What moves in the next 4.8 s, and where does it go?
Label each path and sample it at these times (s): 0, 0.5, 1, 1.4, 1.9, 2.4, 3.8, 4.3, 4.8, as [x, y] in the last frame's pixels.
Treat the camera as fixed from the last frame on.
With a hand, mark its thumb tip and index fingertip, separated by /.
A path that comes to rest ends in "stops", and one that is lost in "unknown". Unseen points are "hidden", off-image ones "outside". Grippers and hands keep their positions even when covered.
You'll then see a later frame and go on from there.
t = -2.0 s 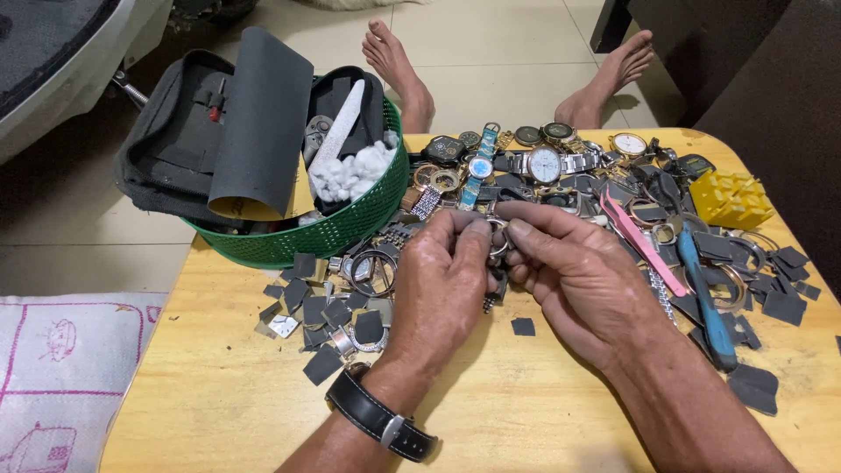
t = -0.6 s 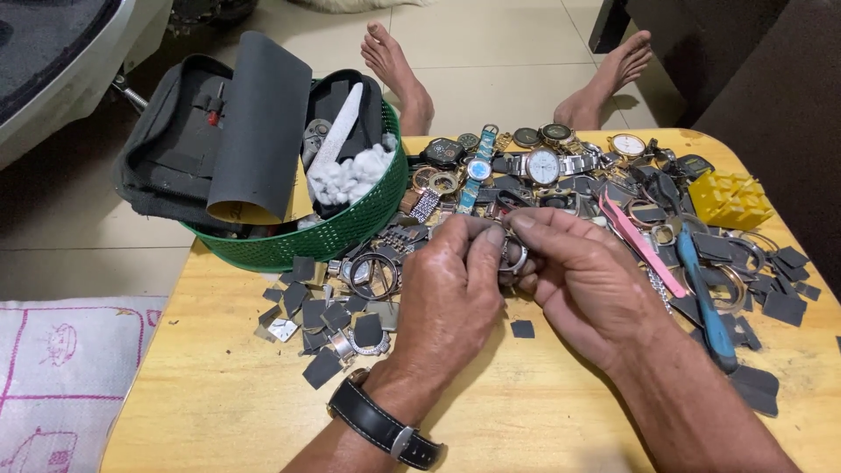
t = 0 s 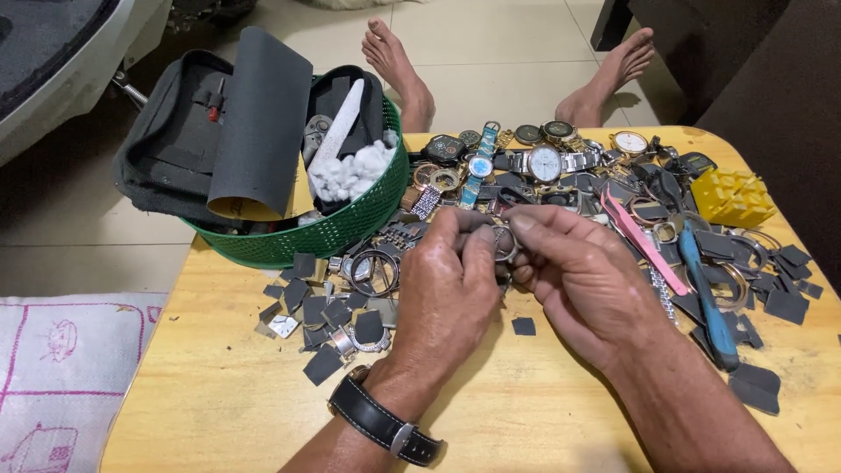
left hand: [489, 238]/[492, 227] [498, 243]/[501, 239] [495, 243]/[500, 236] [488, 236]/[492, 231] [499, 243]/[504, 239] [494, 242]/[503, 236] [490, 244]/[503, 236] [483, 240]/[496, 228] [497, 247]/[509, 238]

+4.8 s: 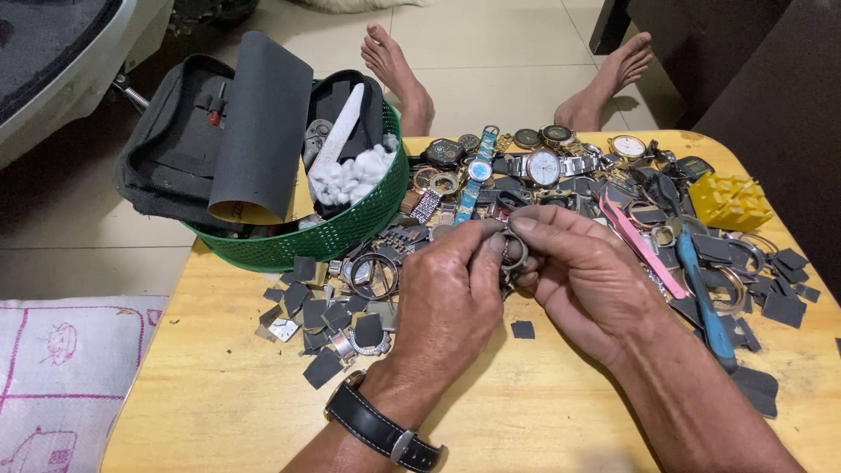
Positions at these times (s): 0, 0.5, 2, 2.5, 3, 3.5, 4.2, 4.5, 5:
left hand: [498, 247]/[510, 238] [499, 243]/[506, 238] [507, 246]/[509, 251] [505, 246]/[513, 242] [496, 246]/[502, 242] [510, 254]/[514, 255] [511, 252]/[516, 252] [495, 242]/[501, 245] [492, 244]/[504, 243]

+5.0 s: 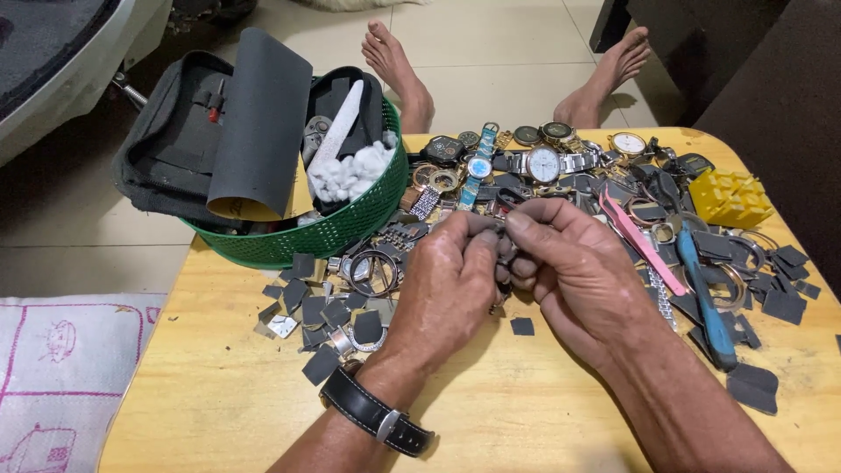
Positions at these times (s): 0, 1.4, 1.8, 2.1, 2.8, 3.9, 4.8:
round metal watch case: [505, 242] [512, 254] [511, 251] [505, 246] [504, 246] [522, 250] [520, 254]
left hand: [491, 243]/[503, 242] [499, 249]/[505, 248] [493, 244]/[502, 246] [491, 237]/[498, 242] [488, 240]/[497, 243] [510, 246]/[514, 248] [506, 246]/[512, 246]
right hand: [522, 226]/[517, 214] [519, 236]/[510, 222] [521, 225]/[515, 218] [513, 232]/[519, 215] [519, 231]/[519, 211] [538, 213]/[525, 215] [531, 221]/[520, 220]

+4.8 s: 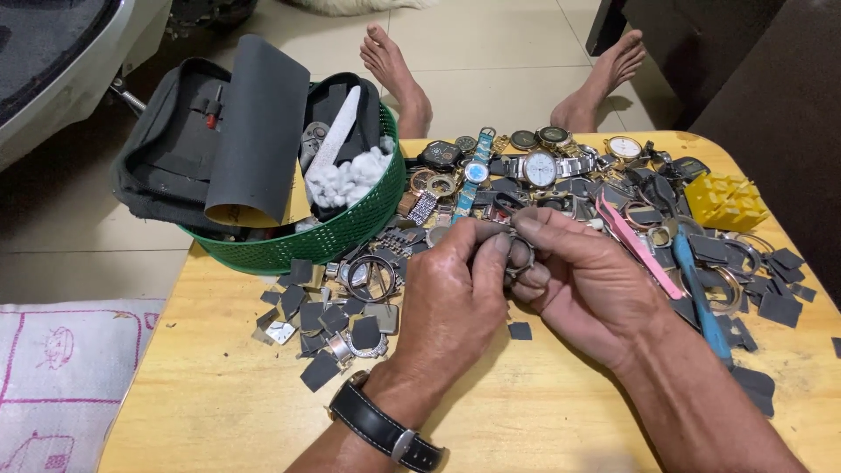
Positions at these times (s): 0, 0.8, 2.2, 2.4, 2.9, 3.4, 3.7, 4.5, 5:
round metal watch case: [519, 255] [507, 241] [513, 249] [527, 258] [501, 245] stops
left hand: [505, 247]/[511, 247] [494, 235]/[499, 236] [498, 246]/[502, 250] [513, 252]/[518, 253] [489, 240]/[495, 242] [489, 240]/[495, 240] [488, 239]/[492, 240] [494, 243]/[502, 244] [491, 244]/[497, 230]

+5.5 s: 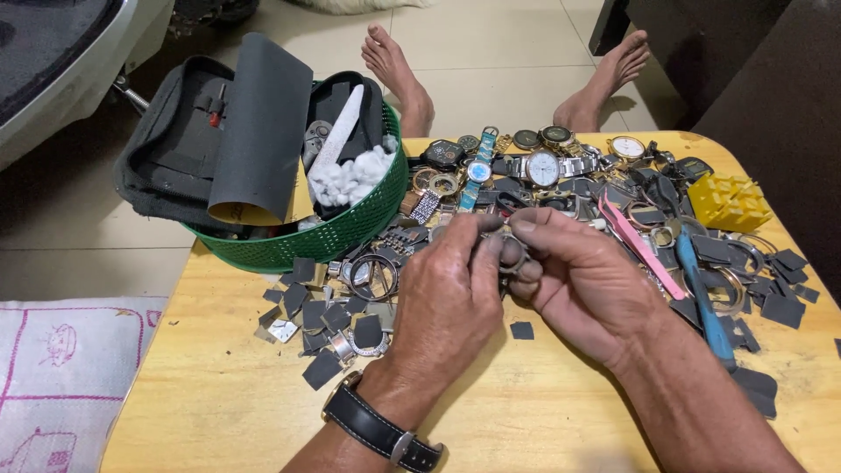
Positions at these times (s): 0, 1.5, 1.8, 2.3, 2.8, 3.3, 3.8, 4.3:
round metal watch case: [511, 251] [509, 246] [510, 242] [508, 238] [505, 242] [518, 250] [523, 227] [503, 246]
small folded sandpaper piece: hidden [468, 246] [468, 242] [465, 238] [459, 238] [452, 238] [447, 239] hidden
left hand: [495, 245]/[502, 228] [493, 248]/[497, 241] [492, 244]/[496, 229] [490, 238]/[490, 233] [493, 241]/[496, 243] [504, 245]/[503, 244] [471, 230]/[472, 221] [487, 243]/[491, 249]
right hand: [527, 225]/[515, 217] [524, 229]/[517, 219] [530, 218]/[519, 217] [534, 212]/[524, 211] [519, 226]/[513, 219] [532, 220]/[524, 211] [541, 215]/[528, 203] [518, 228]/[508, 214]

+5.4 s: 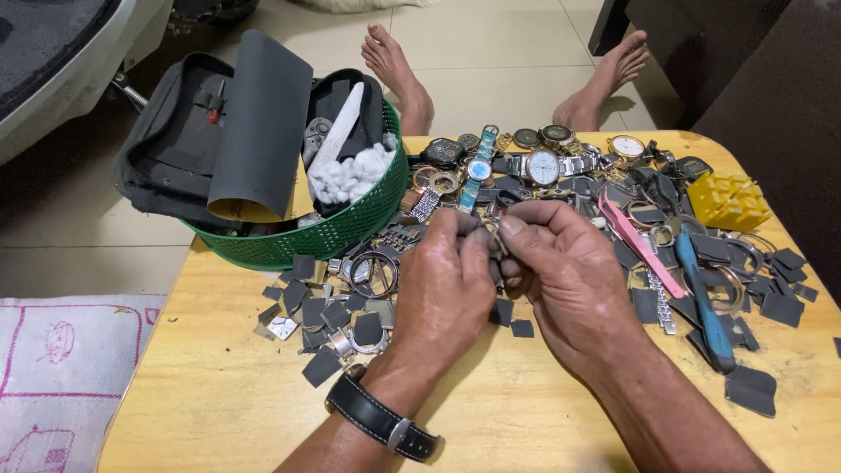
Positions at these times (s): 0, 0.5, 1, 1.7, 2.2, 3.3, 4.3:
left hand: [481, 241]/[485, 237] [497, 247]/[499, 250] [476, 239]/[481, 223] [476, 242]/[479, 228] [478, 245]/[482, 229] [479, 237]/[484, 232] [484, 241]/[491, 240]

